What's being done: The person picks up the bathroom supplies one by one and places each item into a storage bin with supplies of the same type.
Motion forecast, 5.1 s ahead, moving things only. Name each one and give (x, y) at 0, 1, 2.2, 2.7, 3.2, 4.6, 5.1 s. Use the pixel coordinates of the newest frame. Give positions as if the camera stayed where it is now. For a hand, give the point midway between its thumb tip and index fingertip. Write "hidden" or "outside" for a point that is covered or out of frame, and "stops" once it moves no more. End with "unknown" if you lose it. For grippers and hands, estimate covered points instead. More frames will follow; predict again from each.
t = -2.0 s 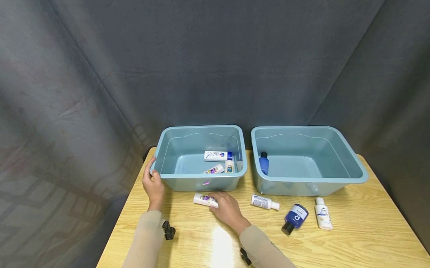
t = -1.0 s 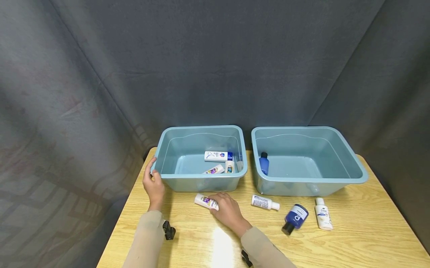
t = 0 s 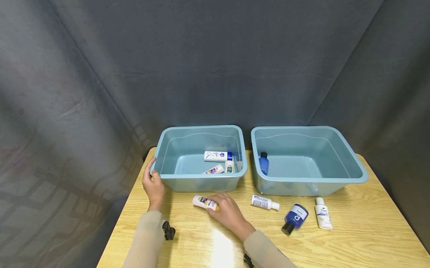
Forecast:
white shampoo bottle with gold cap: (207, 203) (207, 206) (207, 206) (208, 205) (207, 202) (198, 192) (194, 187)
right hand: (209, 206) (208, 208) (209, 209) (210, 208) (209, 206) (200, 195) (195, 191)

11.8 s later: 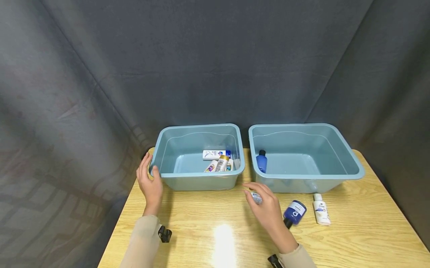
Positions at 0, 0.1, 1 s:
left hand: (153, 162) (154, 161) (183, 155)
right hand: (247, 191) (251, 191) (277, 193)

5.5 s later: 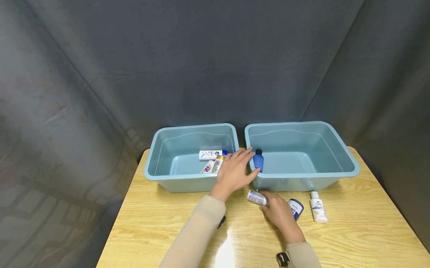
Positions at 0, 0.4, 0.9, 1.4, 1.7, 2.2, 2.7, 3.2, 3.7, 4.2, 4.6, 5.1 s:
white bottle with white cap and printed label: (259, 199) (260, 199) (261, 197) (262, 198) (264, 199) (266, 199) (269, 200) (272, 201) (277, 201) (283, 199) (286, 195) (290, 190)
right hand: (264, 201) (263, 201) (264, 200) (265, 200) (268, 201) (269, 201) (272, 201) (276, 203) (283, 203) (290, 201) (294, 198) (298, 192)

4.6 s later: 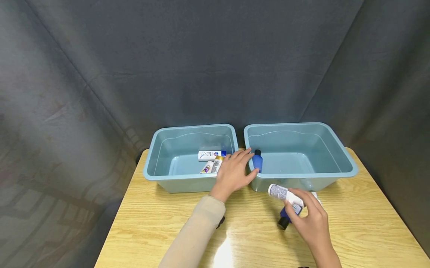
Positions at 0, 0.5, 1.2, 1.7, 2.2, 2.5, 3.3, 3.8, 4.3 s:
white bottle with white cap and printed label: (286, 195) (289, 190) (291, 181) (288, 173) (285, 168) (285, 165) (282, 159) (280, 158) (278, 158)
right hand: (293, 198) (297, 192) (300, 184) (295, 177) (292, 170) (292, 167) (288, 160) (286, 158) (283, 157)

